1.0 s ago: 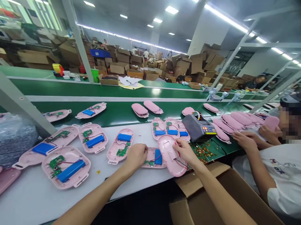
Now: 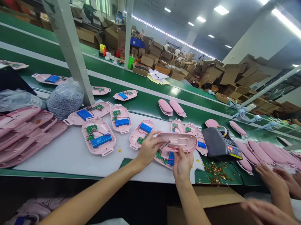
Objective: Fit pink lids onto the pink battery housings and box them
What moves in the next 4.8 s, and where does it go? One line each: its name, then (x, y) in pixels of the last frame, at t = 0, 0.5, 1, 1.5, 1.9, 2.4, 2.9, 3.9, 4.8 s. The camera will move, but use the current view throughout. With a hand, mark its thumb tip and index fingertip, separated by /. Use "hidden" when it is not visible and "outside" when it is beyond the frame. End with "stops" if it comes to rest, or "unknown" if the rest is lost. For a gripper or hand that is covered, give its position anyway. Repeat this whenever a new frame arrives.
pink lid with wires: (176, 142) (163, 145) (166, 147) (165, 144) (165, 144) (164, 144) (162, 147) (161, 145) (164, 137)
left hand: (162, 142)/(165, 141) (165, 149)/(160, 139) (161, 142)/(159, 142) (158, 140)/(157, 138) (161, 139)/(156, 138) (160, 140)/(156, 139) (161, 145)/(161, 142) (158, 140)/(155, 138) (163, 133)/(160, 129)
right hand: (181, 145)/(186, 140) (168, 145)/(168, 138) (181, 146)/(180, 142) (248, 146)/(238, 144) (245, 152)/(237, 153) (233, 155)/(231, 157) (164, 142)/(164, 144) (246, 146)/(243, 147) (231, 153)/(228, 156)

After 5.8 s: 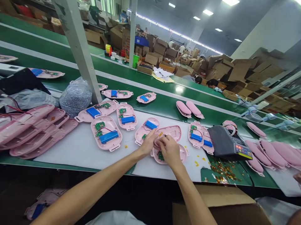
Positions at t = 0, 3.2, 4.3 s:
pink lid with wires: (168, 134) (179, 104) (179, 104)
pink lid with wires: hidden (179, 146) (168, 140)
left hand: (159, 134)/(161, 129) (166, 140)/(166, 141) (162, 136)/(161, 131)

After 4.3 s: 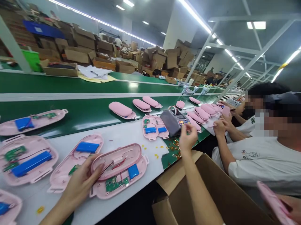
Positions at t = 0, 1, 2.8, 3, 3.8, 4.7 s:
pink lid with wires: (117, 161) (115, 159) (113, 163) (109, 162) (115, 159) (114, 160)
left hand: (103, 164)/(104, 155) (109, 160)/(101, 155) (104, 164)/(105, 157) (102, 164)/(101, 158) (105, 163)/(104, 155) (102, 169)/(102, 156)
right hand: (179, 125)/(180, 124) (188, 128)/(184, 133) (161, 135)/(159, 137) (190, 128)/(186, 133) (132, 159)/(129, 160) (109, 173)/(110, 174)

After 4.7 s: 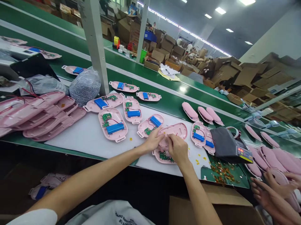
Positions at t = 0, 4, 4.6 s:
pink lid with wires: (173, 133) (183, 105) (183, 105)
pink lid with wires: hidden (208, 170) (180, 126)
pink battery housing: (149, 96) (171, 151) (170, 151)
left hand: (167, 134)/(164, 126) (166, 137)/(164, 136) (164, 135)/(167, 136)
right hand: (168, 139)/(166, 140) (215, 151)/(208, 147) (189, 118)/(189, 119)

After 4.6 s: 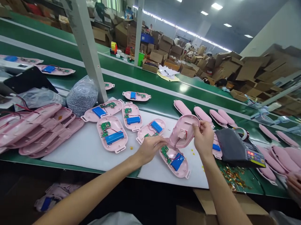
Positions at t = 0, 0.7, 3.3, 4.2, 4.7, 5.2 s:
pink lid with wires: (184, 131) (184, 137) hidden (162, 140) (168, 142) (165, 139)
pink battery housing: (174, 161) (168, 158) stops
left hand: (167, 143)/(170, 144) (173, 149)/(174, 149) unknown
right hand: (193, 123)/(193, 123) (197, 140)/(201, 141) (272, 157)/(271, 155) (164, 138)/(166, 139) (170, 136)/(168, 136) (234, 159)/(230, 158)

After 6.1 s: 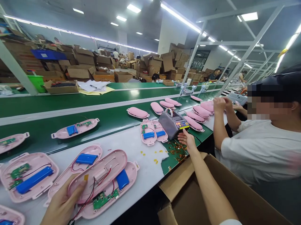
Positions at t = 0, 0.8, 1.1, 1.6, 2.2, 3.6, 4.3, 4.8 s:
pink lid with wires: (98, 176) (103, 169) (112, 172) (114, 166) (113, 176) (126, 122) stops
pink battery housing: (75, 129) (75, 129) (75, 129) (75, 129) (75, 129) hidden (116, 197) (107, 221)
left hand: (87, 179)/(88, 175) (89, 180)/(90, 172) (89, 187)/(92, 176) (87, 186)/(93, 174) (91, 201)/(96, 181) unknown
right hand: (182, 130)/(180, 135) (93, 195)/(93, 195) (101, 189)/(103, 193) (93, 197)/(97, 202) (107, 192)/(113, 170) (214, 170)/(209, 168) unknown

